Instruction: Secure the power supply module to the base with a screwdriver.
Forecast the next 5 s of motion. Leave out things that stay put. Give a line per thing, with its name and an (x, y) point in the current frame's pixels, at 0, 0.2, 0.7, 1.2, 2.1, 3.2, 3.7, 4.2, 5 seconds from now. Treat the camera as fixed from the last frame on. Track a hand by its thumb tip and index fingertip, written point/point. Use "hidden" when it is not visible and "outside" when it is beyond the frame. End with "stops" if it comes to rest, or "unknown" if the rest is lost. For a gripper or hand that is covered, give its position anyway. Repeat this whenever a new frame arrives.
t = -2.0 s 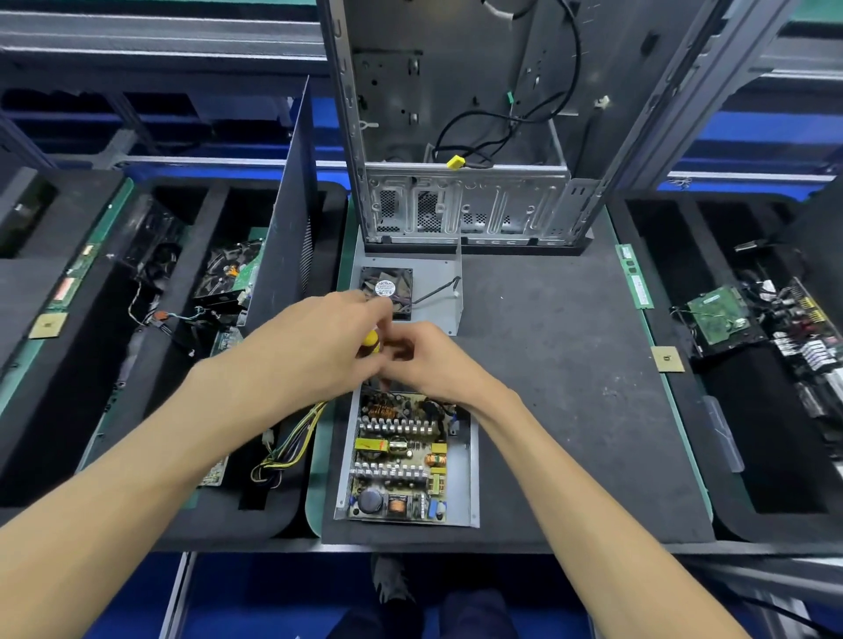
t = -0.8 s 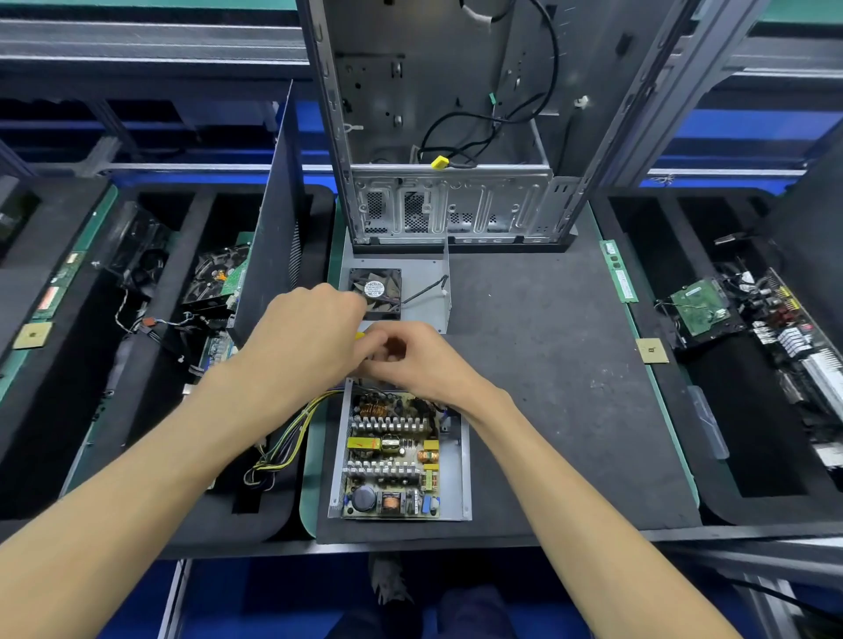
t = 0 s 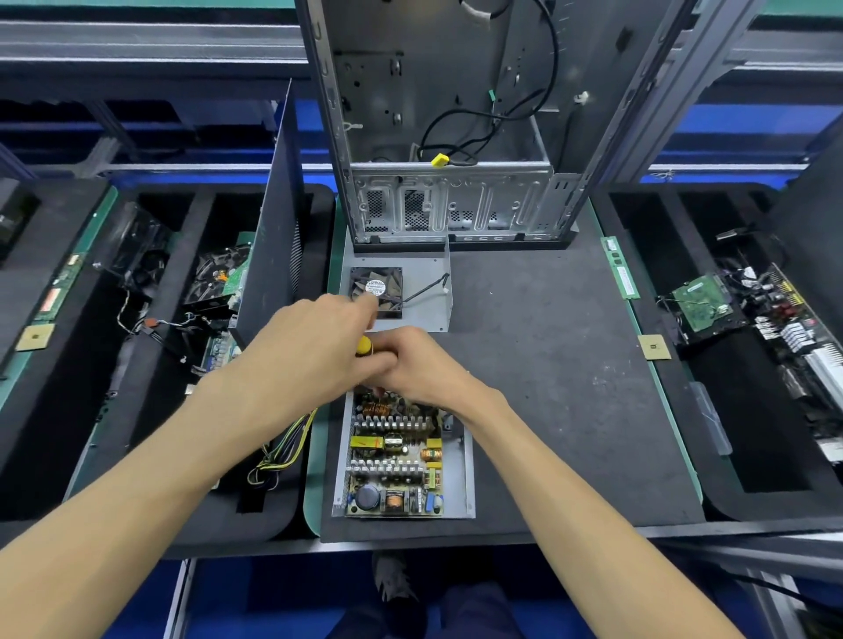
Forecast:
yellow and black screwdriver: (364, 345) (363, 341) (368, 346) (364, 351) (488, 393) (522, 388) (534, 396) (524, 398) (520, 378)
power supply module in metal base: (404, 451) (404, 451) (404, 451) (404, 451) (403, 450) (440, 439) stops
left hand: (383, 350)/(366, 330) (367, 356)/(374, 343) (385, 351)/(356, 343) (377, 356)/(361, 347) (374, 407)/(339, 380) (391, 399)/(379, 368) (484, 397)/(479, 368) (482, 397)/(476, 370) (501, 348)/(508, 338)
right hand: (353, 370)/(365, 375) (357, 367)/(371, 378) (355, 369)/(361, 378) (349, 371)/(362, 383) (436, 415)/(485, 413) (482, 400)/(505, 393) (495, 391)/(499, 396) (506, 397)/(509, 413) (504, 377)/(527, 371)

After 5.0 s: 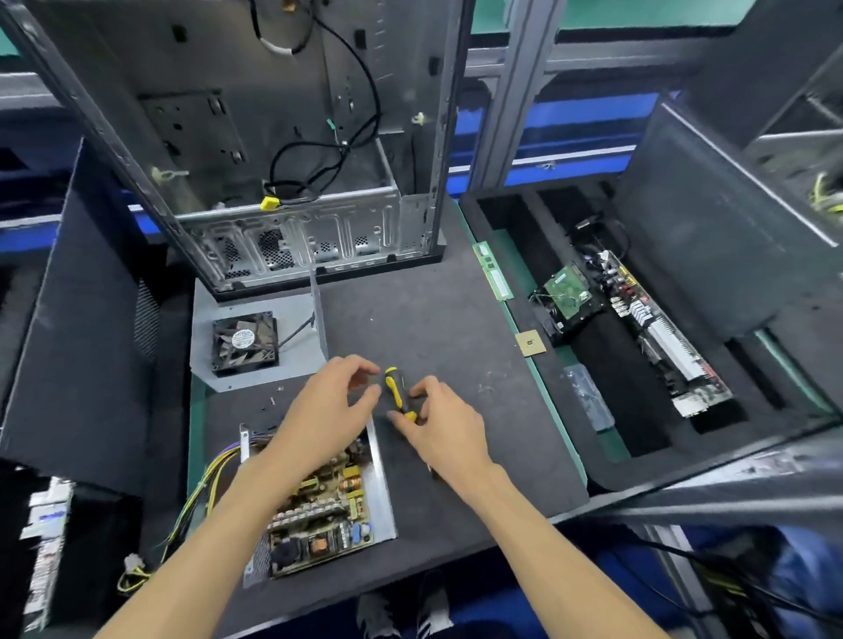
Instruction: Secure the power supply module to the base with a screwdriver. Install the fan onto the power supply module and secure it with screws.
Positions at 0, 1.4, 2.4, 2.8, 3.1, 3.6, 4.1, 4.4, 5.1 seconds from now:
yellow and black screwdriver: (403, 406) (411, 432) stops
power supply module in metal base: (316, 498) (316, 478) (291, 472) (307, 462) (319, 457) (319, 458) (315, 452) stops
left hand: (374, 383)/(380, 370) (330, 444)/(333, 399) (271, 434)/(273, 414) (259, 426)/(247, 408) (269, 403)/(235, 386) (274, 395)/(238, 379) (458, 324)/(449, 296) (539, 331)/(539, 321) (524, 355)/(514, 319)
right hand: (389, 408)/(414, 394) (330, 390)/(321, 392) (300, 379)/(282, 387) (326, 355)/(306, 351) (326, 364)/(312, 358) (357, 357)/(340, 351) (446, 330)/(426, 330) (572, 336)/(555, 331) (587, 387)/(578, 380)

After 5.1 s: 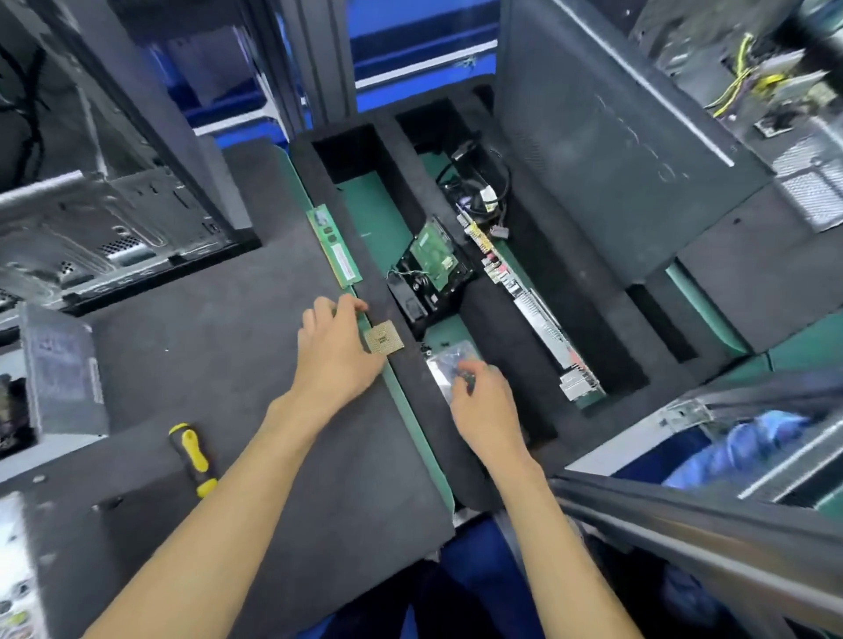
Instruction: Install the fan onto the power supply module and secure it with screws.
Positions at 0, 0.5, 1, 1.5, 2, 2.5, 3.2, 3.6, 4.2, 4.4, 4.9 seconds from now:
yellow and black screwdriver: (203, 480) (203, 480) (203, 480) (203, 480) (203, 480) (203, 480) (145, 404) outside outside outside outside
left hand: (379, 356)/(364, 310) (418, 333)/(436, 325) (450, 340)/(458, 331) (454, 345)/(460, 339) (414, 317)/(415, 332) (207, 413)/(231, 419) (4, 530)/outside outside outside outside outside
right hand: (462, 379)/(457, 367) (475, 393)/(475, 410) (475, 399)/(478, 407) (473, 390)/(477, 399) (438, 351)/(437, 371) (243, 454)/(245, 467) (145, 409)/(128, 411) outside outside outside outside

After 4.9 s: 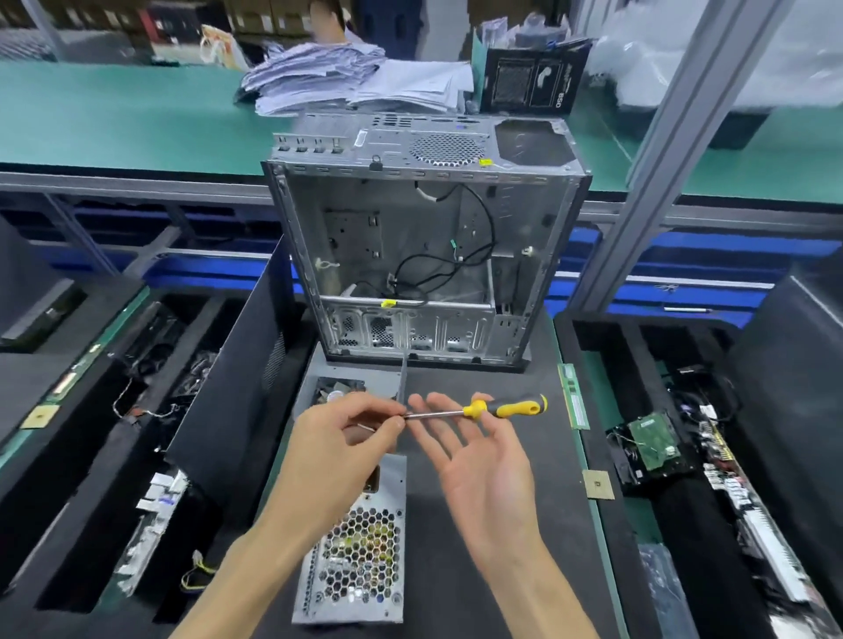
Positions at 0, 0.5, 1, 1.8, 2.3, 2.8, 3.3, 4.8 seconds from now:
yellow and black screwdriver: (485, 410) (471, 424) (471, 427) (460, 429) (441, 429) (419, 425) (393, 418) (352, 412)
power supply module in metal base: (358, 543) (358, 543) (358, 543) (362, 537) (351, 537) (341, 540) stops
small dark screw: (403, 416) (391, 427) (395, 435) (383, 444) (361, 456) (344, 456) (331, 456) (325, 460)
left hand: (398, 420)/(407, 413) (386, 431)/(396, 420) (390, 439)/(397, 429) (348, 468)/(352, 471) (341, 476)/(358, 466) (329, 481)/(351, 463) stops
right hand: (469, 403)/(469, 394) (456, 415)/(455, 402) (460, 420)/(455, 408) (449, 425)/(445, 414) (427, 431)/(428, 417) (407, 430)/(401, 418) (382, 428)/(375, 416) (332, 423)/(321, 408)

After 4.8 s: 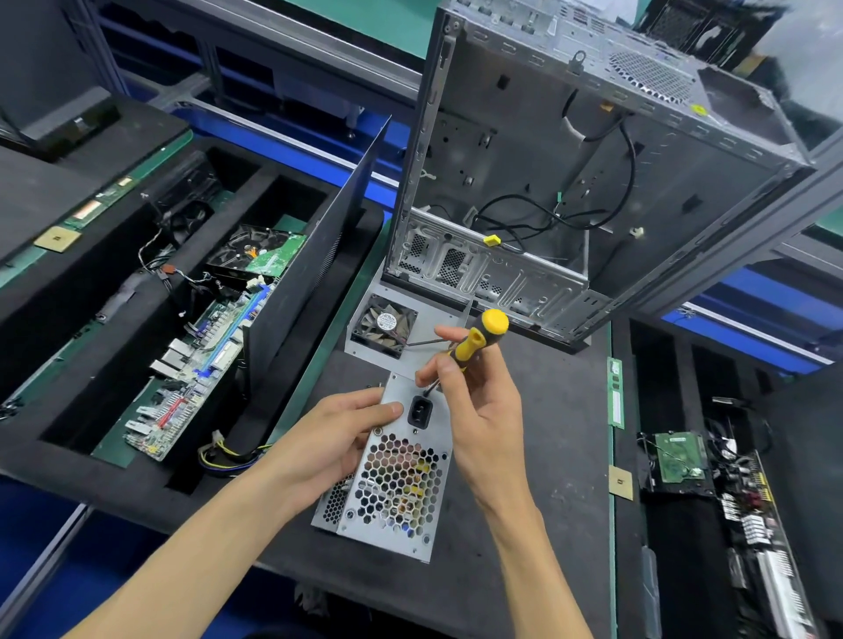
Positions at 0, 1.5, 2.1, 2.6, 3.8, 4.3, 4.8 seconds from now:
yellow and black screwdriver: (465, 349) (477, 366) (476, 368) (468, 363) (460, 361) (446, 351) (462, 355)
right hand: (441, 355)/(435, 334) (450, 361)/(436, 346) (442, 361)/(437, 347) (439, 359)/(442, 353) (436, 373)/(420, 337) (422, 354)/(423, 346) (441, 347)/(424, 334)

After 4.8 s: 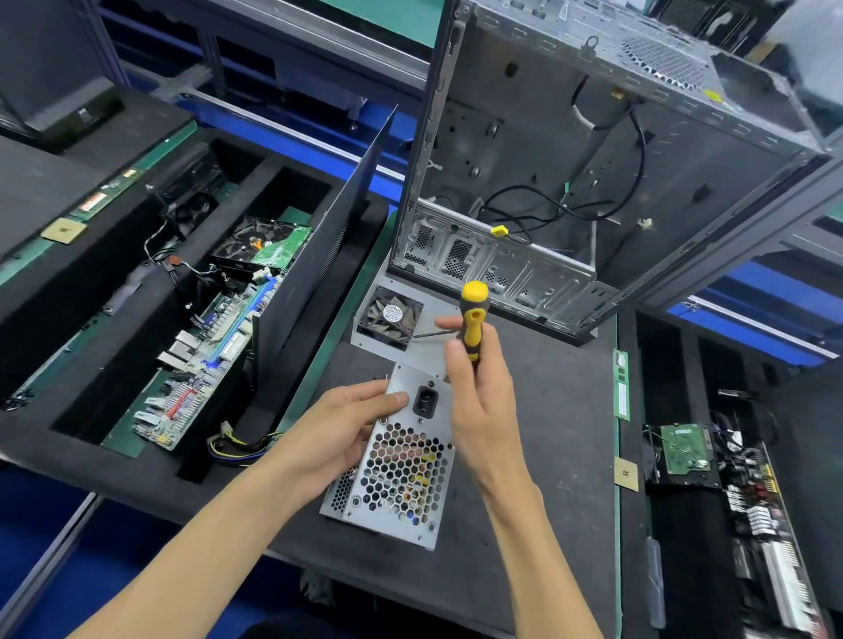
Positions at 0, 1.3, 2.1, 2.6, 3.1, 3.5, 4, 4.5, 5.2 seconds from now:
yellow and black screwdriver: (472, 345) (479, 341) (459, 339) (463, 340) (571, 349) (690, 472) (701, 546) (695, 569) (704, 565)
power supply module in metal base: (400, 458) (398, 458) (397, 458) (396, 457) (393, 455) (361, 431) (361, 431) (361, 431) hidden
left hand: (407, 399)/(427, 394) (408, 399)/(426, 395) (407, 397)/(428, 391) (409, 397)/(429, 390) (405, 391)/(392, 346) (625, 479)/(636, 477) (649, 489)/(654, 494) (661, 512)/(668, 523) (643, 504)/(643, 503)
right hand: (450, 337)/(433, 324) (467, 350)/(449, 340) (445, 340)/(437, 322) (445, 341)/(439, 328) (554, 350)/(539, 342) (671, 448)/(661, 476) (690, 534)/(690, 561) (686, 561)/(672, 564) (696, 567)/(685, 572)

